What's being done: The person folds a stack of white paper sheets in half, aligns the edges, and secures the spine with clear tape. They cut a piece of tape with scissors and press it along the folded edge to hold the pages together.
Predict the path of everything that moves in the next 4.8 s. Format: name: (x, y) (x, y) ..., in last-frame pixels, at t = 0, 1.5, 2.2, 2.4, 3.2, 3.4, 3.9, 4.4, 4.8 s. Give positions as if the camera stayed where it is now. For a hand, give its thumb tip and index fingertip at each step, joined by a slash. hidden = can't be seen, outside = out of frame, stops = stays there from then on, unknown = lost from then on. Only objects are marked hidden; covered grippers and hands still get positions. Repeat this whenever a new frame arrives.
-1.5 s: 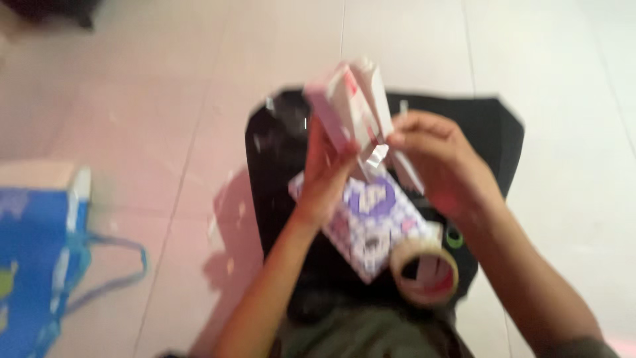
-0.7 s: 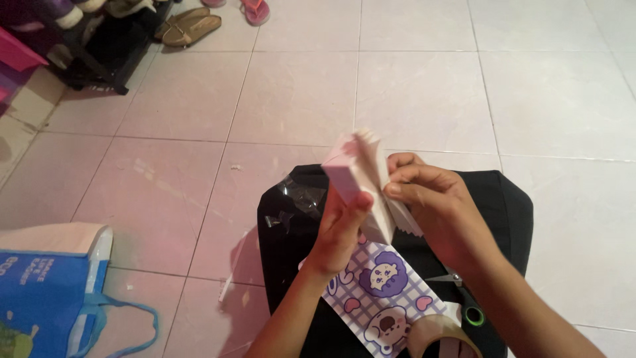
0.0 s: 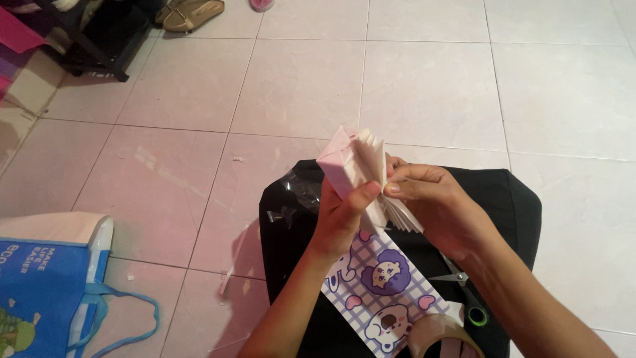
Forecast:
pink-white wrapped box with pleated white paper: (362, 181) (357, 190) (360, 205) (363, 210) (375, 219) (376, 219) (377, 221) (379, 226) (378, 226)
left hand: (372, 186)/(381, 161) (379, 190)/(373, 169) (370, 206)/(362, 174) (373, 209)/(366, 181) (375, 220)/(373, 191) (377, 218)/(373, 191) (381, 222)/(380, 196) (386, 228)/(390, 204) (376, 222)/(379, 199)
right hand: (395, 187)/(389, 194) (386, 195)/(389, 183) (385, 209)/(396, 190) (395, 204)/(397, 192) (411, 200)/(410, 197) (411, 200)/(411, 198) (407, 202)/(408, 202) (401, 213)/(392, 219) (408, 208)/(388, 215)

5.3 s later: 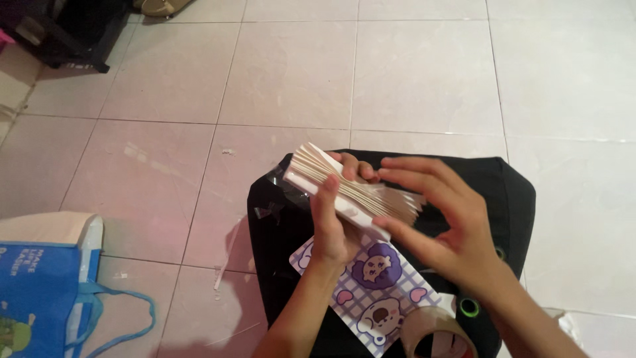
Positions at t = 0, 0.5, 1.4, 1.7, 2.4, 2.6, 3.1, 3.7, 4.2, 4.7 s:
left hand: (332, 176)/(340, 158) (336, 199)/(336, 164) (337, 197)/(343, 158) (340, 194)/(349, 154) (322, 184)/(345, 154) (328, 191)/(339, 152) (345, 194)/(339, 167) (355, 193)/(340, 166) (377, 192)/(371, 179) (362, 185)/(350, 165)
right hand: (384, 220)/(392, 175) (385, 211)/(386, 195) (385, 198)/(401, 183) (385, 200)/(394, 185) (371, 212)/(377, 200) (372, 213)/(371, 198) (381, 212)/(379, 195) (384, 222)/(374, 204) (393, 219)/(392, 195) (379, 223)/(387, 212)

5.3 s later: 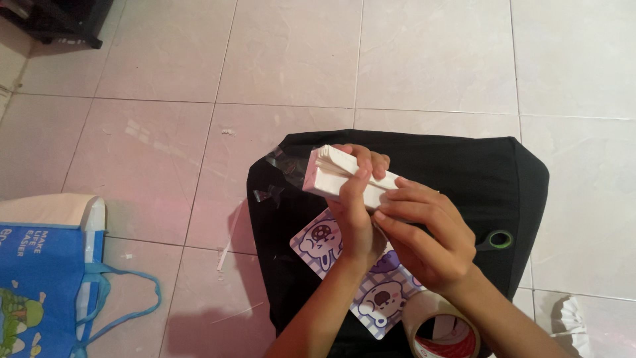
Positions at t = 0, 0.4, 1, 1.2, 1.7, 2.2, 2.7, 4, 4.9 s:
pink-white wrapped box with pleated white paper: (360, 181) (367, 179) (374, 172) (376, 172) (377, 171) (392, 168) (379, 177) (416, 211) (382, 193)
left hand: (364, 168)/(354, 152) (324, 199)/(362, 155) (334, 180)/(367, 151) (344, 181)/(369, 152) (359, 193)/(364, 142) (327, 169)/(372, 140) (341, 135)/(382, 108) (408, 203)/(421, 196) (377, 187)/(369, 164)
right hand: (374, 219)/(380, 213) (383, 215)/(383, 209) (389, 199)/(394, 192) (394, 196)/(403, 192) (401, 199)/(413, 195) (389, 234)/(391, 213) (458, 217)/(446, 189) (409, 174)/(404, 153) (446, 220)/(444, 196)

